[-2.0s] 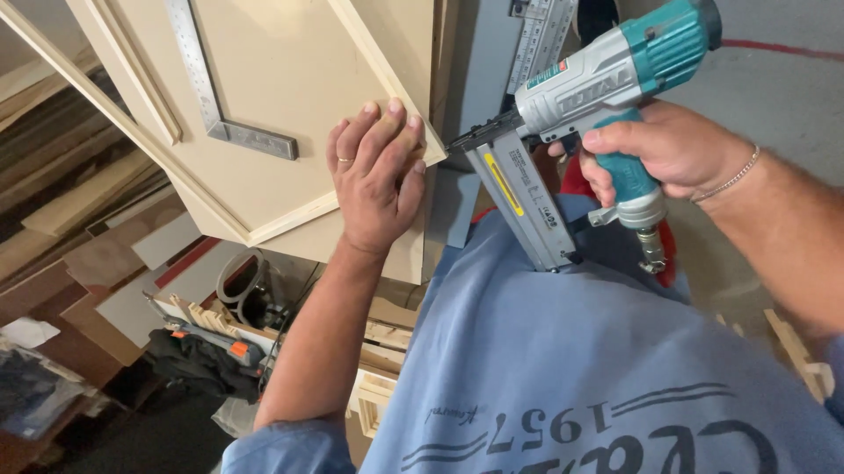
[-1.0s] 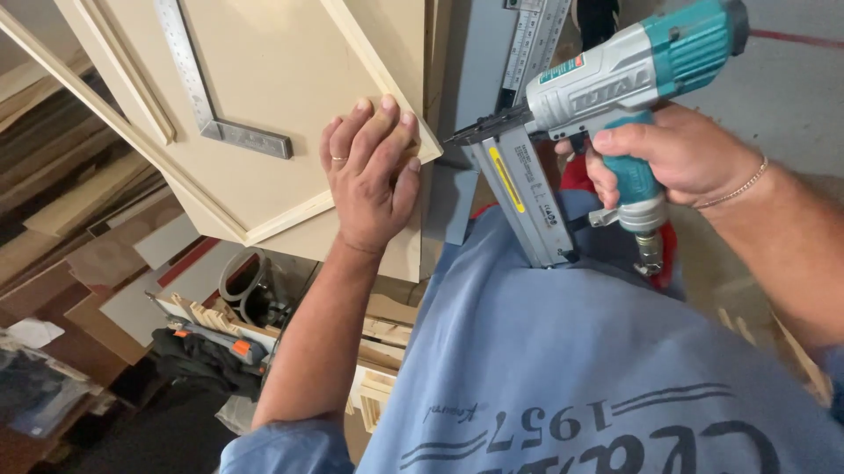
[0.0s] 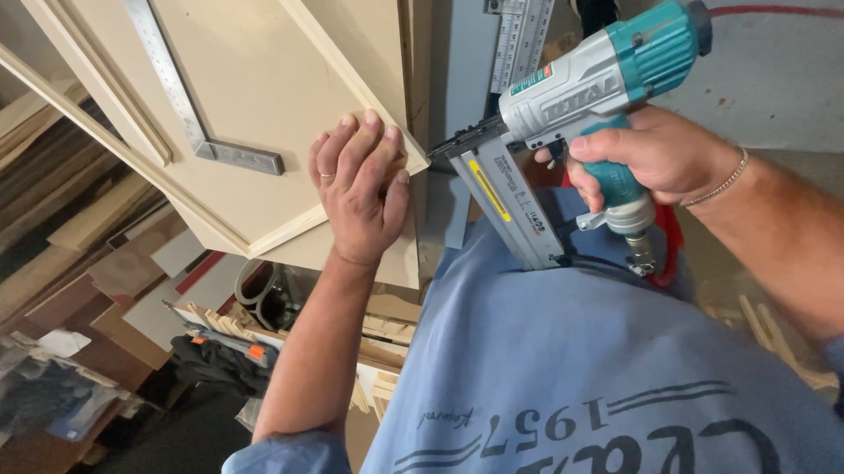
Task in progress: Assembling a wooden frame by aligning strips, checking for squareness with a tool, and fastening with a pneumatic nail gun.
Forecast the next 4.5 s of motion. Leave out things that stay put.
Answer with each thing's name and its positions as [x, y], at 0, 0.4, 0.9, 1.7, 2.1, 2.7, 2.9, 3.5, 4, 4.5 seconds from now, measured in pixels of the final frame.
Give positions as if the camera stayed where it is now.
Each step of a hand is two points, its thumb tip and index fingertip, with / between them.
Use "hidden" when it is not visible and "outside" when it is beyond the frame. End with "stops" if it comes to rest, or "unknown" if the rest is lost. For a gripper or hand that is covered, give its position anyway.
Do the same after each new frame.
teal and silver pneumatic nail gun: [580, 118] [580, 118] [603, 100] [578, 123] [581, 122] [579, 125] [580, 125] [581, 118] [649, 77] outside
three-sided wooden frame: [303, 222] [301, 222] [294, 219] [299, 220] [305, 221] [304, 221] [303, 222] [303, 224] [306, 228] [299, 253]
left hand: [395, 170]/[396, 133] [394, 168]/[395, 134] [390, 170]/[384, 140] [396, 169]/[393, 136] [400, 167]/[400, 133] [398, 169]/[399, 134] [399, 169]/[399, 135] [394, 170]/[397, 136] [406, 175]/[402, 133] [427, 188]/[400, 152]
right hand: [574, 147]/[541, 162] [574, 149]/[544, 162] [601, 132]/[614, 173] [570, 147]/[603, 189] [571, 151]/[553, 165] [568, 154]/[583, 197] [569, 152]/[587, 196] [571, 147]/[559, 166] [651, 121]/[621, 131] outside

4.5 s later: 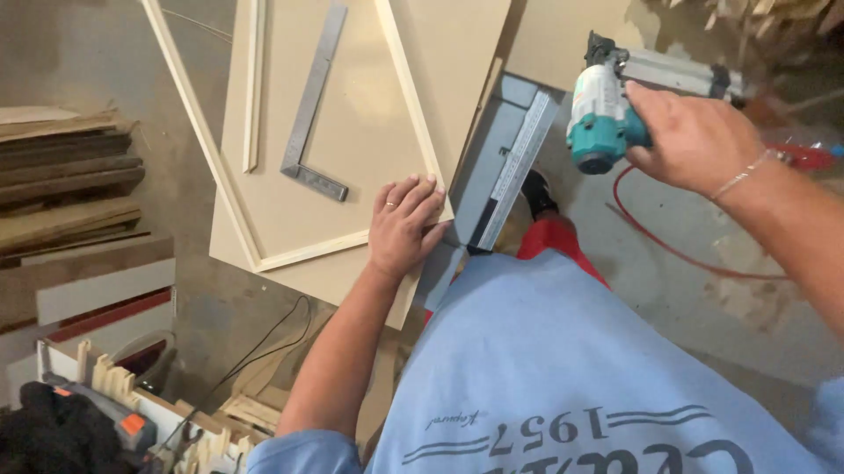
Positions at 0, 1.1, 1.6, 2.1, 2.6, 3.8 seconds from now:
teal and silver pneumatic nail gun: [620, 103] outside outside stops
three-sided wooden frame: [338, 245] [350, 241] [355, 246] [342, 257] [328, 263] [330, 264]
left hand: [450, 220]/[442, 192] [461, 207]/[452, 186] [454, 234]/[459, 234] [447, 217]/[466, 206] [443, 217]/[467, 211] [448, 216]/[468, 216]
right hand: [629, 153]/[630, 86] [593, 25]/outside [579, 42]/[592, 33] [472, 211]/[457, 212] [468, 211]/[452, 208] [450, 197]/[443, 197]

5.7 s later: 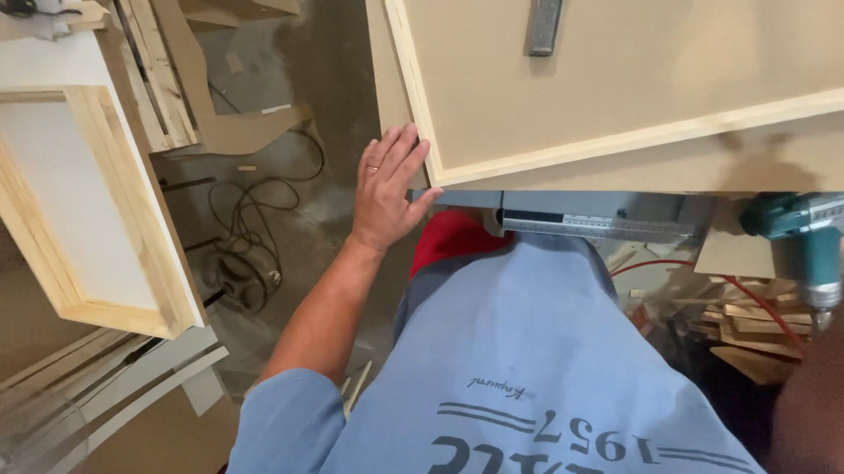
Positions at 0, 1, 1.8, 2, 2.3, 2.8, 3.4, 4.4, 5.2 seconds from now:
three-sided wooden frame: [410, 72] [419, 89] [421, 94] [421, 96] [420, 96] [420, 97] [420, 99] [404, 86] [395, 4]
teal-handled knife: hidden [487, 168] [492, 169] [493, 169] [496, 169] [499, 166] [499, 165] [591, 154] outside
right hand: [766, 185]/[800, 181] [482, 156]/[488, 155] [484, 160]/[467, 158] [484, 161]/[468, 158] [487, 161]/[470, 157] [486, 162]/[467, 156] [483, 151]/[464, 152] [545, 136]/[547, 121] outside

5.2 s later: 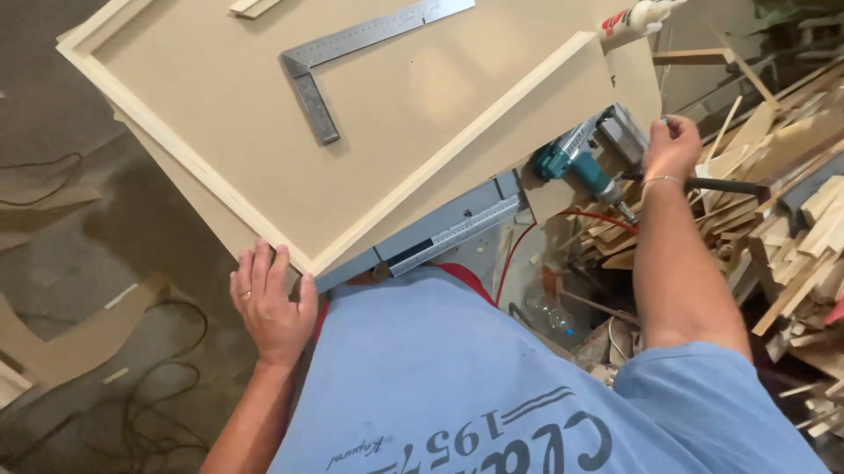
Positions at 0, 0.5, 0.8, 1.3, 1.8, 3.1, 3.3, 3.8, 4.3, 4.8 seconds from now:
three-sided wooden frame: [185, 158] [189, 155] [185, 165] [219, 194] [226, 209] [217, 197] [211, 195] [187, 176] [199, 167] [193, 168]
teal-handled knife: [667, 121] [665, 92] [647, 72] hidden hidden [656, 89] stops
left hand: [309, 276]/[286, 249] [308, 261]/[285, 247] [307, 261]/[280, 246] [319, 276]/[279, 247] [316, 276]/[280, 248] [310, 275]/[279, 251] [308, 277]/[277, 252] [302, 272]/[280, 247] [317, 263]/[283, 244] [295, 266]/[264, 257]
right hand: [659, 120]/[662, 118] [655, 95]/[655, 91] [640, 88]/[650, 84] [364, 278]/[369, 263] [302, 292]/[308, 282] [305, 270]/[304, 274] [312, 248]/[309, 249] [311, 292]/[313, 281] [530, 101]/[539, 92] [574, 19]/[573, 49]

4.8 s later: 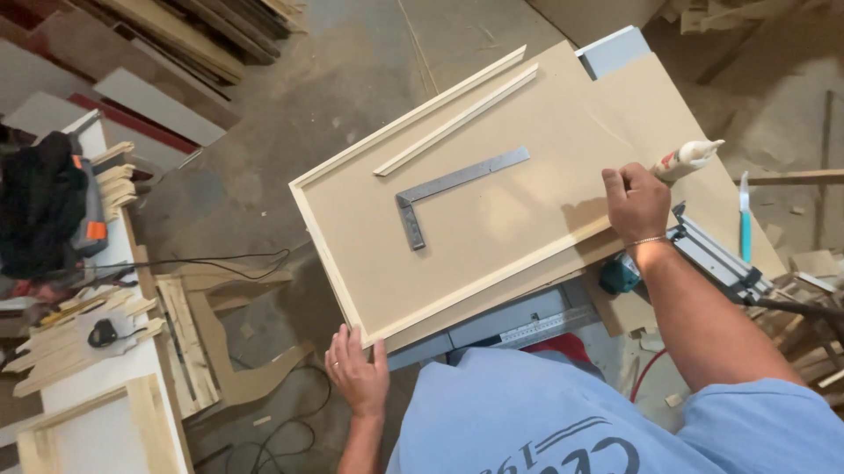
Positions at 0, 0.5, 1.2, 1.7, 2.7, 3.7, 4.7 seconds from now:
three-sided wooden frame: [327, 263] [331, 264] [319, 256] [314, 247] [324, 151] [333, 122] [323, 221]
short mitered wooden strip: [458, 120] [458, 120] [458, 120] [458, 120] [451, 133] [575, 130] [623, 279]
left hand: [377, 339]/[358, 328] [461, 311]/[456, 297] [436, 307]/[440, 301] [424, 300]/[432, 294] [486, 300]/[487, 285] [448, 298]/[440, 282] [418, 332]/[409, 306]
right hand: [605, 168]/[612, 187] [467, 104]/[467, 88] [469, 93]/[471, 89] [464, 72]/[465, 75] [449, 143]/[451, 131] [567, 142]/[582, 143] [609, 286]/[615, 291]

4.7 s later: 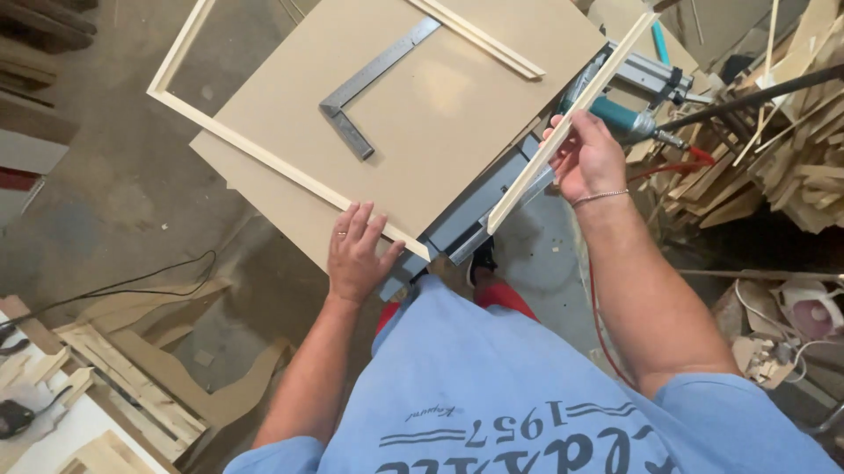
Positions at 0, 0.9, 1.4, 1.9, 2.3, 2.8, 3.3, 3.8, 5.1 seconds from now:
three-sided wooden frame: [244, 147] [261, 126] [273, 134] [286, 152] [296, 157] [307, 160] [320, 162] stops
short mitered wooden strip: [572, 121] [507, 135] [506, 143] [508, 136] [516, 133] [504, 143] [494, 148] [488, 147] [483, 151]
left hand: [403, 237]/[383, 214] [411, 215]/[394, 195] [426, 218]/[410, 208] [438, 217]/[420, 208] [450, 208]/[433, 201] [449, 212]/[447, 204] stops
right hand: [574, 111]/[580, 115] [504, 143]/[510, 149] [508, 138]/[517, 152] [491, 171]/[505, 164] [508, 162]/[516, 158] [497, 184]/[508, 175] [473, 199]/[482, 190] [473, 203]/[480, 193] [470, 197]/[476, 190]

